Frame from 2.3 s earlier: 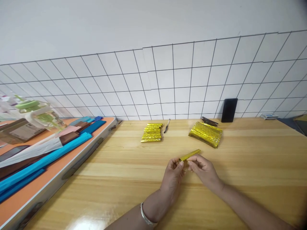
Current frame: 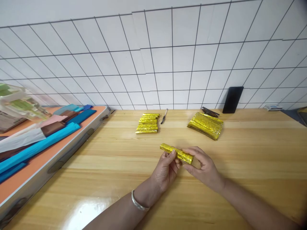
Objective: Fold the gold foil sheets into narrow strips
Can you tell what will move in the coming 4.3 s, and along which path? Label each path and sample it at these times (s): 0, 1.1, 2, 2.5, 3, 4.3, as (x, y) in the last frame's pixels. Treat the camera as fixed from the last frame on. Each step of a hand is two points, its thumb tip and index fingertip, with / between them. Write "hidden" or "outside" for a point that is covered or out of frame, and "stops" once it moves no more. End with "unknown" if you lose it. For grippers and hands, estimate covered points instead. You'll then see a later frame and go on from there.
folded gold foil strip: (177, 153) (178, 157) (181, 153) (184, 158) (181, 160) (181, 165)
left hand: (177, 151)/(177, 151) (178, 152)/(181, 153) (171, 147)/(172, 144) (185, 163)/(186, 158) (186, 165)/(187, 161) (186, 172)/(192, 166)
right hand: (186, 164)/(184, 151) (187, 168)/(183, 157) (190, 161)/(187, 153) (188, 163)/(186, 153) (191, 164)/(189, 160) (189, 168)/(182, 159)

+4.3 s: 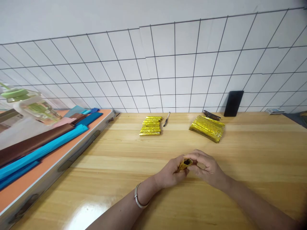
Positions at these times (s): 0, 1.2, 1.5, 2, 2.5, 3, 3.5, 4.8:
folded gold foil strip: (184, 164) (185, 159) (184, 162) (187, 156) stops
left hand: (188, 172)/(193, 165) (184, 165)/(184, 164) (189, 166)/(188, 162) (186, 160)/(188, 160) (188, 163)/(188, 159) (189, 162)/(193, 155) (186, 162)/(188, 153) (185, 163)/(187, 162)
right hand: (191, 167)/(185, 159) (191, 163)/(191, 162) (192, 160)/(193, 161) (192, 157)/(194, 159) (193, 157)/(192, 158) (192, 155)/(195, 157) (193, 155)/(195, 157) (190, 159)/(192, 160)

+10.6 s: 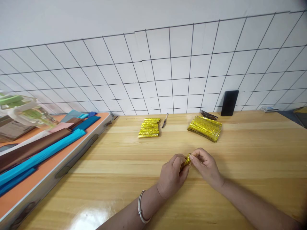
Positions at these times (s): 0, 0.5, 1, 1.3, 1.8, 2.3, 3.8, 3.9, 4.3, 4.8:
folded gold foil strip: (186, 162) (184, 161) (184, 159) (184, 159) (183, 160) (183, 156) (185, 154) (185, 154) (183, 154) (180, 154)
left hand: (186, 167)/(186, 165) (183, 165)/(186, 161) (181, 163)/(184, 160) (179, 161)/(182, 159) (181, 164)/(183, 159) (178, 159)/(182, 154) (176, 158)/(182, 153) (176, 159)/(182, 153) (175, 154)/(177, 151) (170, 157)/(172, 150)
right hand: (191, 157)/(193, 161) (191, 155)/(192, 158) (189, 161)/(186, 156) (188, 162)/(186, 159) (189, 160)/(186, 157) (191, 157)/(187, 153) stops

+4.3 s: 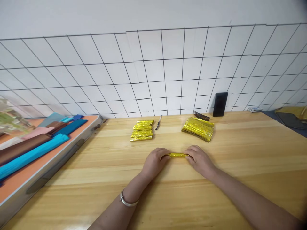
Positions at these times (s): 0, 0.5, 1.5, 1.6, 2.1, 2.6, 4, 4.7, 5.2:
left hand: (169, 156)/(172, 153) (164, 159)/(166, 152) (165, 156)/(169, 149) (166, 157)/(169, 150) (165, 154)/(168, 150) (164, 154)/(166, 152) (163, 153)/(166, 150) (160, 150)/(161, 147) (160, 151)/(161, 148)

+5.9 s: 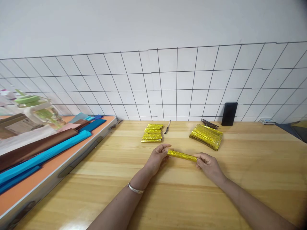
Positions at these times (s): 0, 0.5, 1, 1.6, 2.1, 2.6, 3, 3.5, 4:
folded gold foil strip: (182, 155) (178, 157) (178, 157) (175, 159) (184, 166) (187, 166) (185, 170) (185, 171) (183, 175)
left hand: (169, 150)/(170, 146) (182, 159)/(182, 156) (182, 158)/(181, 156) (179, 156)/(178, 155) (192, 170)/(191, 166) (193, 170)/(194, 159) (185, 163)/(188, 159) (186, 163)/(189, 161) (186, 163)/(189, 164)
right hand: (197, 160)/(193, 157) (194, 164)/(187, 160) (193, 165)/(186, 161) (192, 171)/(183, 168) (196, 163)/(193, 154) (194, 165)/(191, 162) (192, 166)/(190, 163) (191, 166)/(189, 163) (191, 165)/(190, 165)

